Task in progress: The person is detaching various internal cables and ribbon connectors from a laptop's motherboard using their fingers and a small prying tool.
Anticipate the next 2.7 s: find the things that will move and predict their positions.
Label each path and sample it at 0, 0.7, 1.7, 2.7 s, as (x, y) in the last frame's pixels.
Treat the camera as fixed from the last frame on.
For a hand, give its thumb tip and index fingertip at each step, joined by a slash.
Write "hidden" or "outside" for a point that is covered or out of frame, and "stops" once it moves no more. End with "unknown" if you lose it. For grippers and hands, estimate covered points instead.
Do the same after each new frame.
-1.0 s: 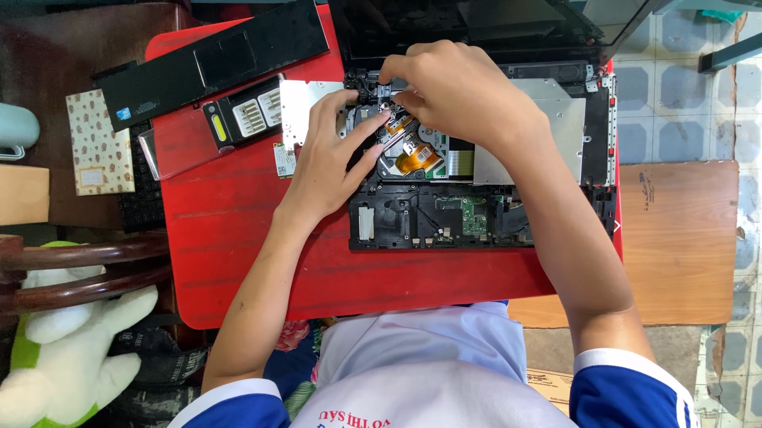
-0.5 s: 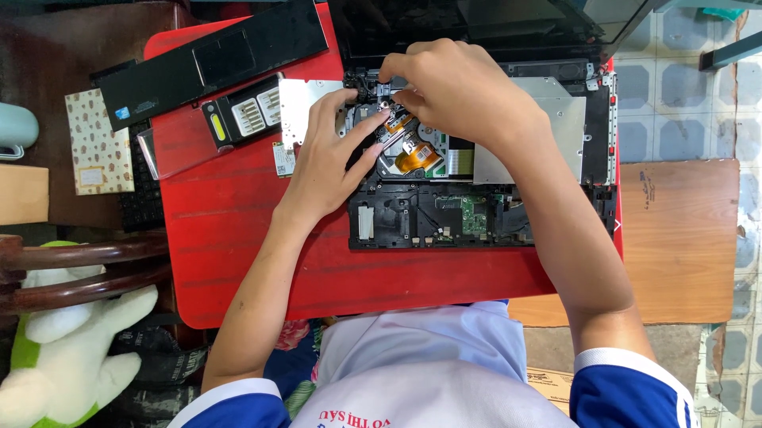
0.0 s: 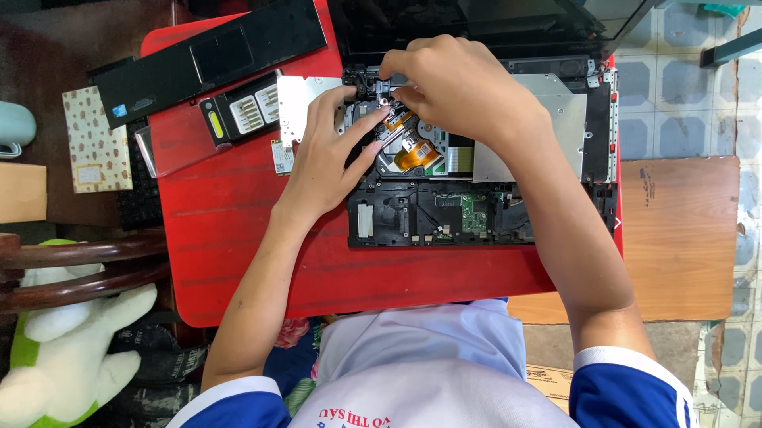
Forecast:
right hand: (403, 91)/(390, 70) (403, 91)/(390, 70) (401, 91)/(392, 76) (385, 86)/(388, 82)

